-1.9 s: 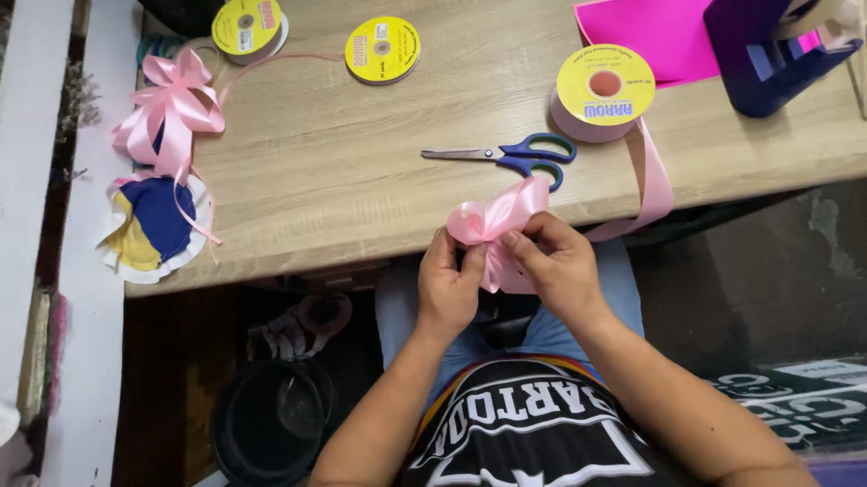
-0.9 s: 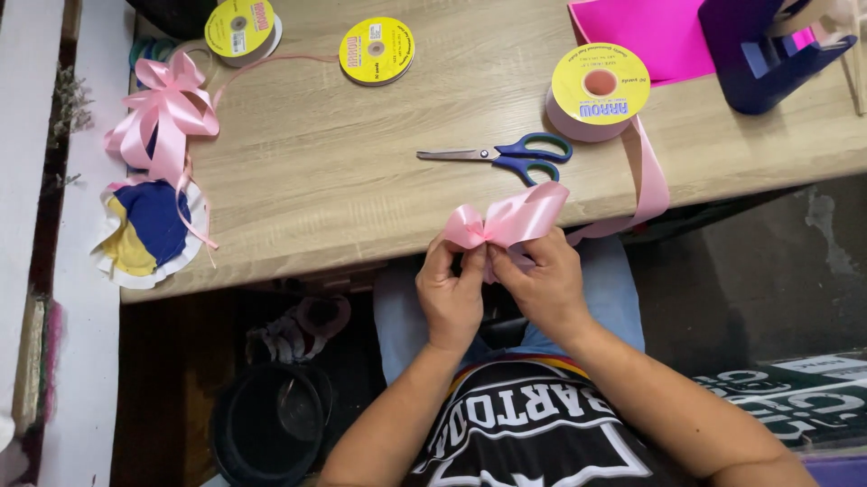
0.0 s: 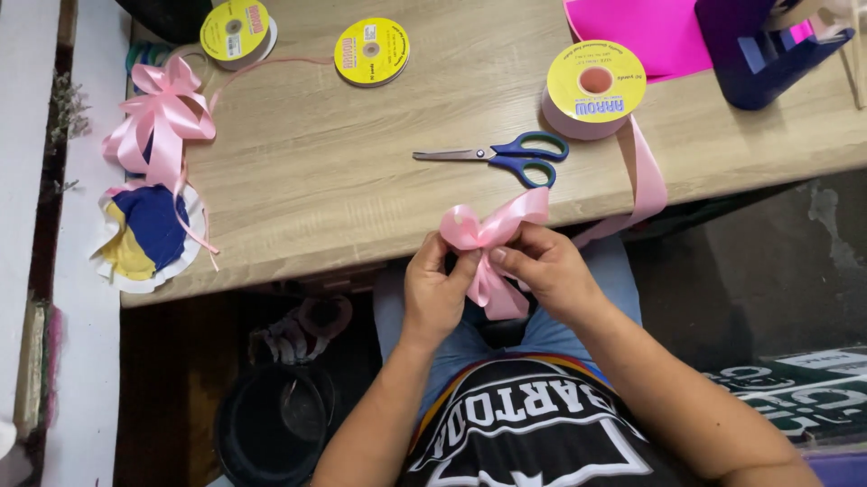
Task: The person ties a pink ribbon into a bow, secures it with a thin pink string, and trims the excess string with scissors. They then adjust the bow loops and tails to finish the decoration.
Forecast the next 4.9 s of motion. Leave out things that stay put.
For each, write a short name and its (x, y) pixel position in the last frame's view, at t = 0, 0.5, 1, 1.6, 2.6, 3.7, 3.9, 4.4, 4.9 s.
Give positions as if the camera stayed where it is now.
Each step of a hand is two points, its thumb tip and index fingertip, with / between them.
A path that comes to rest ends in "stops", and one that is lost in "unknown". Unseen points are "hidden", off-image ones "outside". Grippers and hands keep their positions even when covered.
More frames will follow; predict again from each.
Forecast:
pink ribbon bow: (493, 243) (499, 240) (514, 260) (503, 246) (507, 239) (514, 241) (511, 240) (509, 238) (488, 236)
left hand: (480, 248)/(473, 240) (487, 252)/(482, 241) (496, 275)/(490, 262) (488, 253)/(486, 241) (496, 253)/(486, 239) (501, 258)/(492, 249) (503, 258)/(493, 247) (499, 251)/(492, 248) (472, 242)/(474, 234)
right hand: (488, 250)/(493, 253) (489, 249)/(503, 257) (503, 281)/(529, 232) (499, 248)/(511, 254) (508, 256)/(512, 245) (513, 264)/(518, 245) (509, 261)/(516, 238) (509, 250)/(511, 241) (510, 276)/(486, 242)

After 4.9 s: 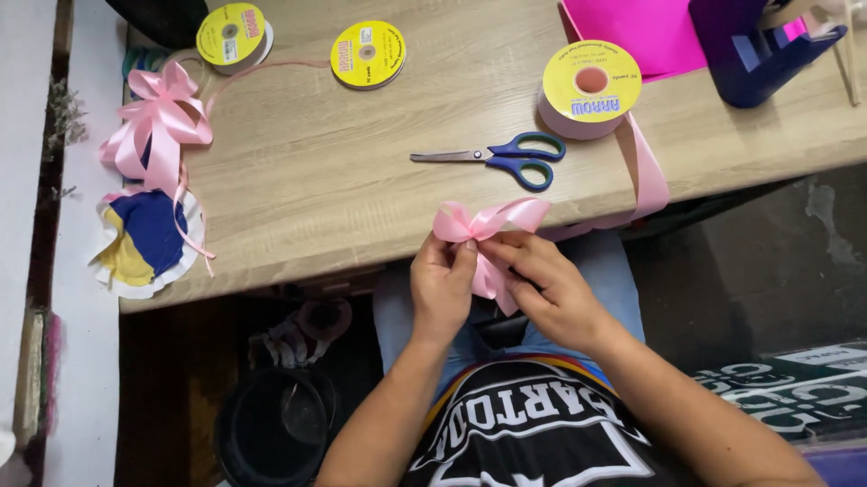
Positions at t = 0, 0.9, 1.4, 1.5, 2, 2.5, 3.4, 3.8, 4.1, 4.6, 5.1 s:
pink ribbon bow: (485, 237) (496, 241) (499, 247) (505, 254) (486, 261) (505, 231) (496, 227) (435, 214) (399, 242) (495, 247) (506, 253)
left hand: (469, 243)/(470, 235) (491, 254)/(486, 241) (484, 253)/(480, 246) (485, 257)/(482, 245) (472, 255)/(481, 247) (482, 232)/(490, 216) (461, 232)/(463, 234) (408, 205)/(412, 190) (368, 239)/(388, 217) (465, 240)/(476, 214) (478, 256)/(481, 225)
right hand: (507, 277)/(482, 243) (512, 273)/(503, 248) (524, 280)/(509, 254) (562, 257)/(527, 242) (522, 322)/(537, 320) (604, 191)/(547, 191) (525, 254)/(529, 264) (566, 254)/(565, 253) (644, 257)/(624, 265) (526, 236)/(544, 194) (541, 237)/(554, 250)

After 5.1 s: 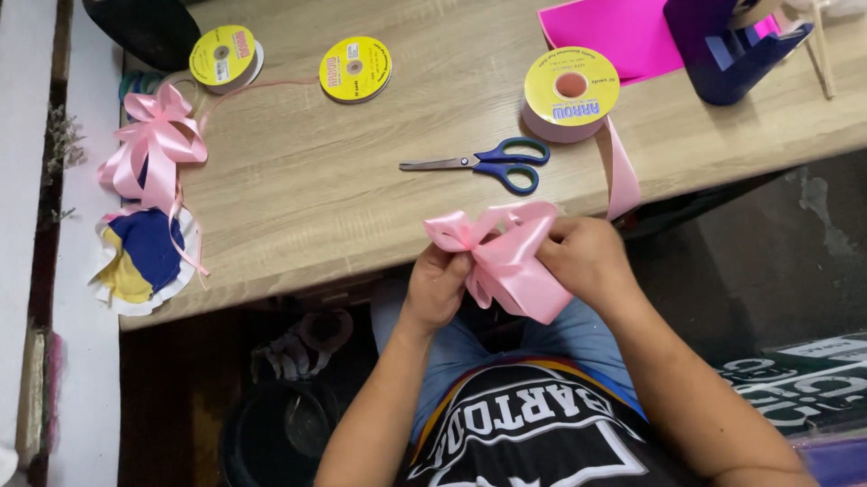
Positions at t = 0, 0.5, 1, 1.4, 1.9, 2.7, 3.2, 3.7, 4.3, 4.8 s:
pink ribbon bow: (496, 254) (493, 247) (502, 251) (492, 246) (499, 238) (494, 248) (494, 237) (483, 222) (485, 224) (493, 228)
left hand: (468, 258)/(470, 228) (457, 242)/(465, 222) (474, 242)/(480, 223) (463, 240)/(466, 222) (479, 239)/(483, 224) (494, 250)/(496, 247) (477, 236)/(483, 228) (469, 234)/(471, 234) (480, 234)/(478, 232) (483, 237)/(482, 228)
right hand: (529, 238)/(543, 250) (542, 223)/(528, 211) (528, 235)/(512, 226) (594, 213)/(573, 175) (510, 254)/(524, 213) (497, 224)/(504, 222) (502, 237)/(505, 235) (486, 238)/(495, 230) (492, 241)/(497, 237) (501, 242)/(507, 234)

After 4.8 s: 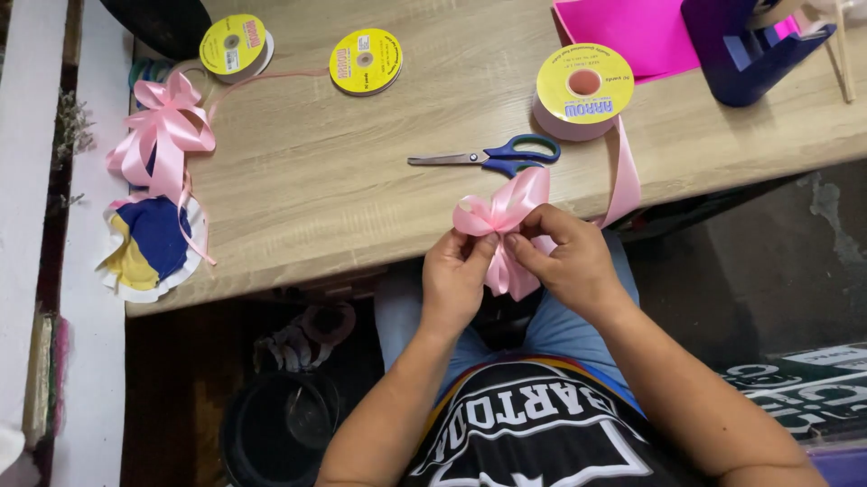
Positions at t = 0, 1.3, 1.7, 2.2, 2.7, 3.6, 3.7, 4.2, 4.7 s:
pink ribbon bow: (503, 226) (500, 229) (497, 229) (489, 226) (490, 226) (492, 222) (495, 221) (493, 242) (484, 243)
left hand: (493, 235)/(492, 226) (496, 241)/(497, 240) (496, 241)/(496, 241) (488, 239)/(484, 239) (481, 239)/(481, 233) (490, 238)/(485, 225) (494, 239)/(489, 228) (480, 247)/(477, 232) (466, 231)/(467, 217)
right hand: (510, 240)/(517, 232) (504, 243)/(516, 235) (501, 241)/(515, 236) (497, 242)/(505, 240) (493, 245)/(501, 235) (506, 250)/(501, 239) (509, 254)/(504, 239) (519, 258)/(507, 235) (512, 269)/(507, 233)

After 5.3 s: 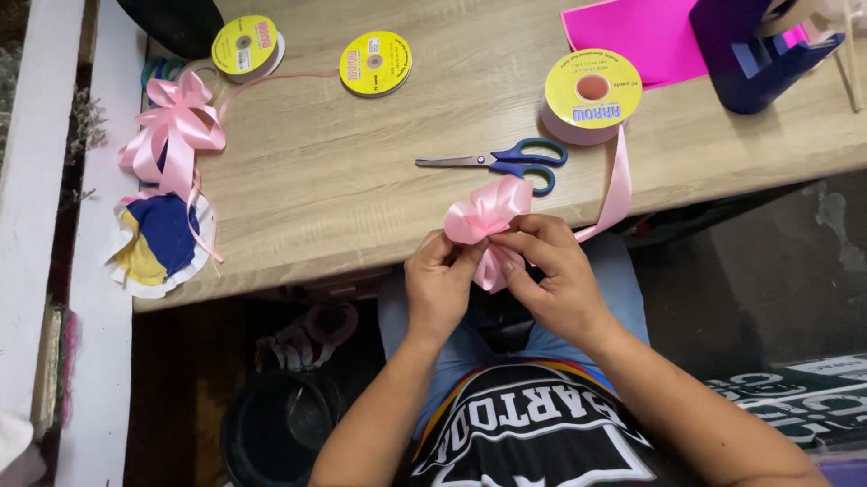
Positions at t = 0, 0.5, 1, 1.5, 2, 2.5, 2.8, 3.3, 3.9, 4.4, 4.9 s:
pink ribbon bow: (488, 226) (488, 238) (485, 242) (486, 232) (484, 236) (481, 231) (493, 240) (487, 250) (484, 252) (471, 249) (482, 246)
left hand: (482, 240)/(476, 238) (476, 244)/(472, 231) (468, 235)/(466, 222) (480, 243)/(474, 233) (480, 241)/(475, 221) (477, 246)/(468, 229) (490, 252)/(483, 235) (476, 239)/(473, 223) (463, 240)/(463, 224) (456, 245)/(455, 239) (463, 232)/(469, 223)
right hand: (503, 261)/(493, 238) (517, 265)/(505, 234) (521, 261)/(523, 240) (499, 261)/(492, 238) (502, 263)/(490, 242) (504, 259)/(488, 241) (508, 265)/(498, 244) (516, 279)/(508, 248) (547, 273)/(543, 263) (577, 247)/(566, 203) (542, 287)/(533, 266)

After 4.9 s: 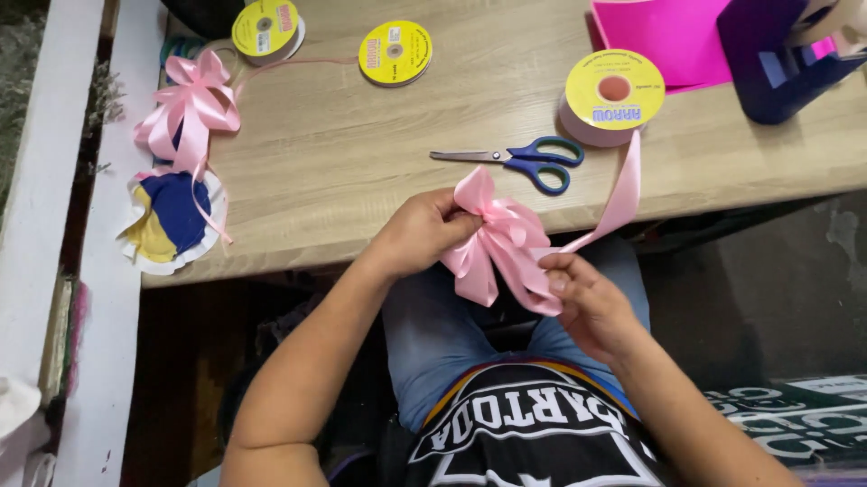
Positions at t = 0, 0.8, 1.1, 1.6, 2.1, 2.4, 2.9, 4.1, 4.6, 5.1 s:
pink ribbon bow: (494, 239) (476, 208) (472, 198) (476, 191) (464, 180) (461, 185) (468, 191) (381, 189) (358, 202) (351, 219)
blue-handled scissors: (509, 157) (509, 157) (509, 157) (509, 157) (509, 157) (509, 157) (509, 157) (509, 157) (504, 132) (488, 274)
left hand: (477, 224)/(483, 215) (465, 193)/(471, 185) (454, 185)/(459, 174) (450, 179)/(461, 170) (435, 174)/(450, 163) (438, 174)/(450, 159) (442, 181)/(455, 169) (351, 176)/(352, 159) (330, 189)/(331, 174) (322, 213)/(321, 194)
right hand: (553, 284)/(544, 263) (504, 242)/(503, 192) (542, 227)/(530, 237) (528, 237)/(525, 240) (553, 227)/(546, 218) (561, 220)/(556, 196) (526, 227)/(520, 224) (554, 172)/(548, 159) (530, 156)/(535, 146) (508, 305)/(501, 323)

